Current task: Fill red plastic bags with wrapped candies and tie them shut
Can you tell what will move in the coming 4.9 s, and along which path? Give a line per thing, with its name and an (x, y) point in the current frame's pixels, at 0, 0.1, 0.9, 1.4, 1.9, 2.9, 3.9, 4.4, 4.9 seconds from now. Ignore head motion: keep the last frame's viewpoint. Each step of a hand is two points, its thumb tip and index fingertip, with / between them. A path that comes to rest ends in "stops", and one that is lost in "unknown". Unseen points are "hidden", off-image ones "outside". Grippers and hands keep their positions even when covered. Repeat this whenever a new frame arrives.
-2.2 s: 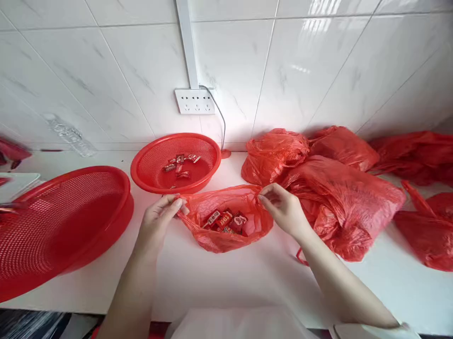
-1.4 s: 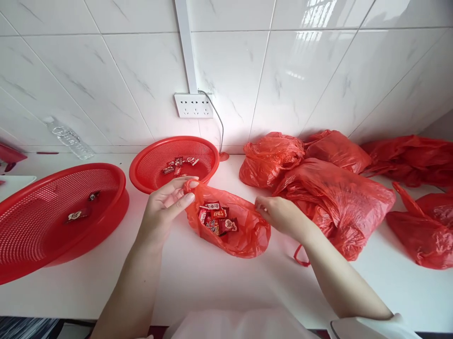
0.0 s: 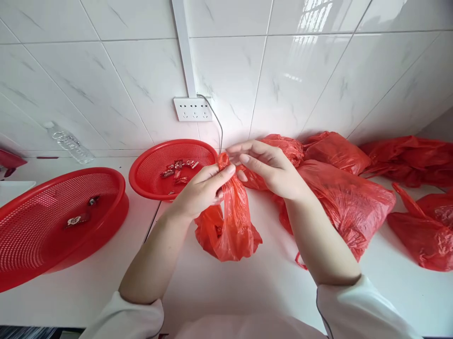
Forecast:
red plastic bag of candies: (228, 224) (230, 223) (239, 208) (242, 218) (237, 217) (251, 198) hidden hidden hidden
left hand: (237, 165)/(238, 183) (236, 167)/(243, 184) (229, 203)/(234, 209) (230, 216)/(229, 221) (222, 201)/(240, 190) (188, 191)/(199, 171) (193, 194)/(195, 183) (187, 191)/(187, 181) (188, 191)/(189, 181)
right hand: (240, 161)/(227, 157) (245, 172)/(235, 166) (252, 180)/(243, 170) (242, 199)/(231, 183) (248, 183)/(237, 183) (297, 179)/(291, 176) unknown

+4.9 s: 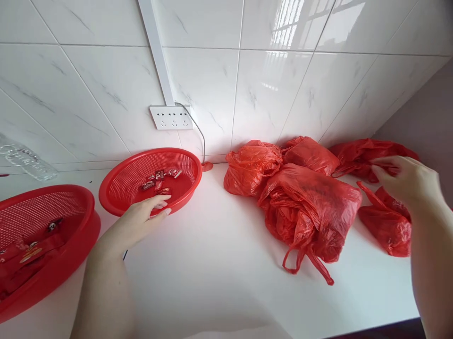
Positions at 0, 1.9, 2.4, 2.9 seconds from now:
red plastic bag: hidden (236, 181) (226, 205) (208, 233)
left hand: (168, 208)/(169, 195) (230, 247)/(217, 261) (218, 218)/(213, 231) (120, 217)/(130, 252)
right hand: (369, 170)/(368, 166) (233, 138)/(238, 142) (248, 176)/(256, 187) (268, 202)/(262, 203)

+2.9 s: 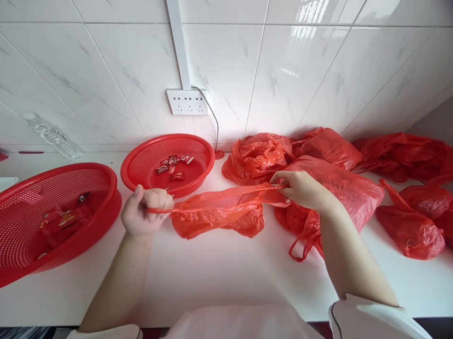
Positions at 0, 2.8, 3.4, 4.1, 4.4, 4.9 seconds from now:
red plastic bag: (221, 212) (221, 231) (219, 227) (222, 203) (228, 211) (222, 226)
red plastic colander basket: (168, 166) (168, 166) (168, 166) (167, 165) (162, 149) (186, 146)
left hand: (144, 188)/(152, 220) (209, 232)/(219, 217) (197, 239)/(209, 205) (184, 190)/(184, 187) (186, 194)/(184, 192) (198, 205)/(202, 195)
right hand: (280, 189)/(274, 190) (236, 231)/(222, 229) (249, 233)/(236, 201) (238, 200)/(232, 184) (240, 198)/(237, 191) (224, 183)/(216, 179)

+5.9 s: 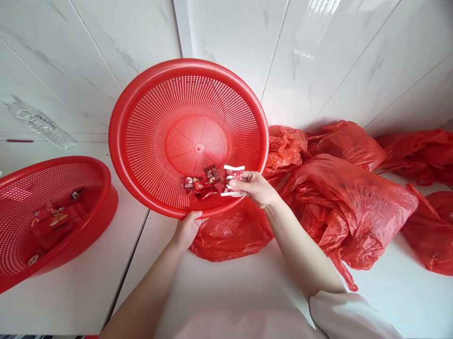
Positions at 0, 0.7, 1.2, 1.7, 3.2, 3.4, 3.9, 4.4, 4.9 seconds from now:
red plastic colander basket: (189, 139) (200, 147) (200, 150) (200, 149) (213, 143) (201, 143) (182, 141) (213, 150) (190, 143)
large red candy with cartoon face: (233, 181) (230, 171) (232, 171) (229, 194) (240, 222) stops
small red and gold candy: hidden hidden hidden hidden (220, 183) (218, 186) (226, 230) stops
right hand: (231, 184)/(226, 179) (239, 166)/(229, 166) (236, 168)/(226, 167) (228, 205)/(223, 186) (222, 185)/(217, 187) (219, 187)/(217, 186) (222, 201)/(227, 204) (221, 198)/(216, 190) (221, 192)/(222, 186)

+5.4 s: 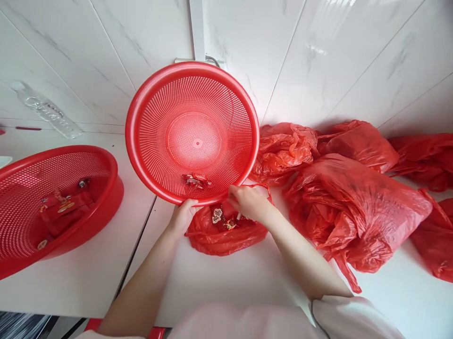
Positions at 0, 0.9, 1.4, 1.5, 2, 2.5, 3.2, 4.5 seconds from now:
red plastic colander basket: (193, 134) (189, 132) (184, 131) (186, 131) (215, 137) (192, 132) (224, 137) (203, 132)
small red and white candy: hidden (231, 193) (233, 199) (230, 206) hidden hidden hidden hidden
small red wrapped candy: hidden hidden hidden hidden (211, 193) (230, 190) hidden hidden
red candy with gold lettering: hidden hidden hidden hidden hidden hidden (218, 191) (232, 177)
left hand: (199, 199)/(207, 189) (198, 199)/(205, 190) (195, 198)/(200, 188) (196, 198)/(200, 187) (207, 206)/(212, 191) (198, 200)/(204, 188) (212, 209)/(218, 196) (203, 203)/(209, 188)
right hand: (229, 199)/(232, 200) (231, 184)/(225, 183) (234, 203)/(230, 204) (230, 208)/(228, 209) (217, 201)/(208, 199) (229, 184)/(224, 186) (224, 194)/(216, 186) (233, 177)/(234, 169)

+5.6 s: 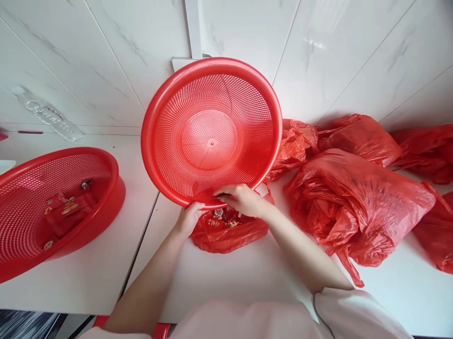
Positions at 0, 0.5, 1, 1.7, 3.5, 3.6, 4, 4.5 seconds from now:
red plastic colander basket: (212, 134) (189, 129) (189, 129) (194, 115) outside outside outside (22, 213)
red plastic colander basket: (55, 209) (55, 209) (55, 209) (55, 209) hidden (184, 158) stops
red candy with white heart: (219, 195) (229, 199) (230, 212) stops
left hand: (205, 202)/(211, 190) (197, 197)/(204, 185) (196, 197)/(201, 186) (177, 193)/(197, 182) unknown
right hand: (222, 200)/(211, 195) (226, 193)/(219, 195) (229, 201)/(232, 206) (240, 196)/(246, 175) (177, 327)/(175, 263) outside/(131, 289) (69, 315)/(99, 262) (88, 269)/(94, 218)

